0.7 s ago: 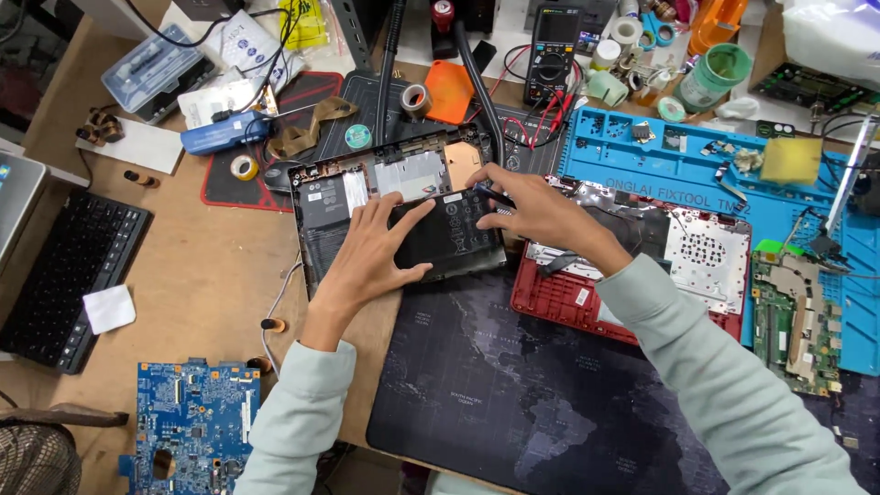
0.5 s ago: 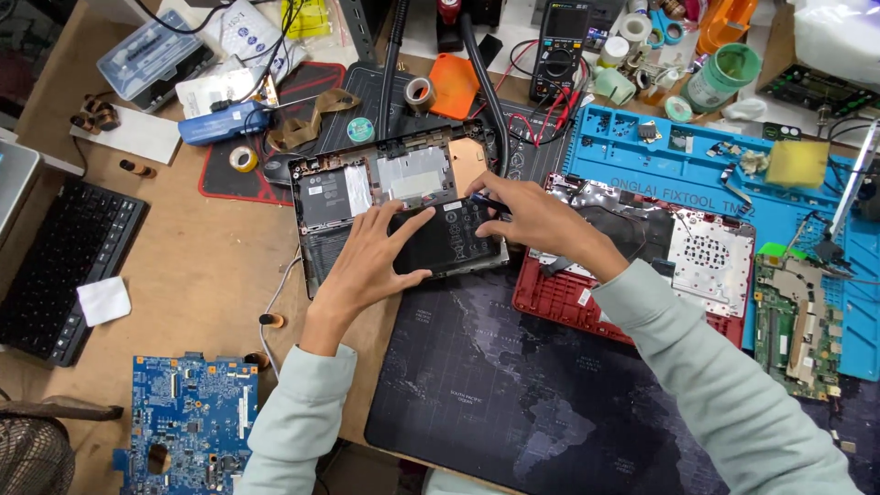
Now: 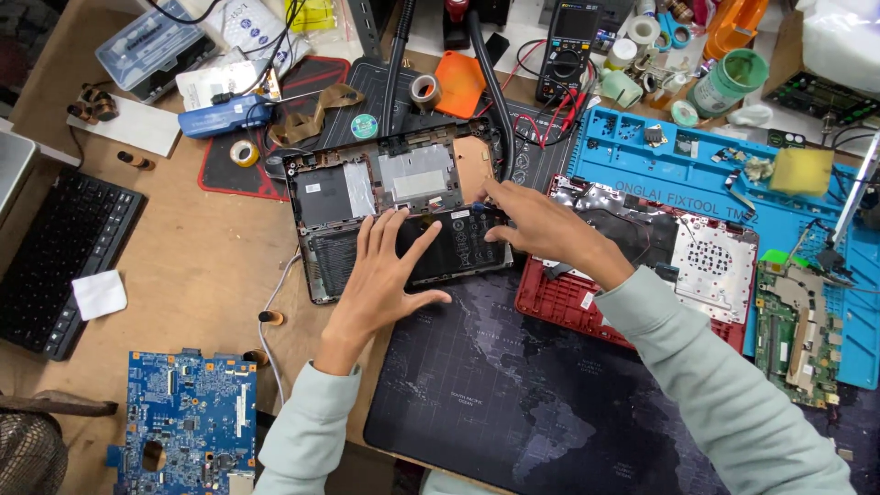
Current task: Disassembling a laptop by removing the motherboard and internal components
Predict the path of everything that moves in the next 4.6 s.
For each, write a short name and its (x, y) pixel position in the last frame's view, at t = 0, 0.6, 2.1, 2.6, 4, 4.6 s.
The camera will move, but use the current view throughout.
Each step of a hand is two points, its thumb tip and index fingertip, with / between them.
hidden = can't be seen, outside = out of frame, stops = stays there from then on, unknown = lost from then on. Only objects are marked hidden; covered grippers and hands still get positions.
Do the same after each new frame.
dark blue-handled screwdriver: (487, 209) (483, 213) (614, 236) (826, 304) (618, 235) (533, 235)
gray metal heatsink plate: (802, 309) (802, 309) (802, 309) (802, 309) (589, 220) (403, 243)
left hand: (449, 297)/(439, 222) (455, 279)/(441, 225) (573, 273)/(572, 238) (730, 331)/(742, 309) (594, 238)/(592, 219) (360, 224)/(387, 208)
right hand: (485, 238)/(477, 204) (486, 236)/(476, 207) (611, 241)/(604, 230) (798, 315)/(815, 306) (617, 245)/(618, 211) (444, 243)/(430, 221)

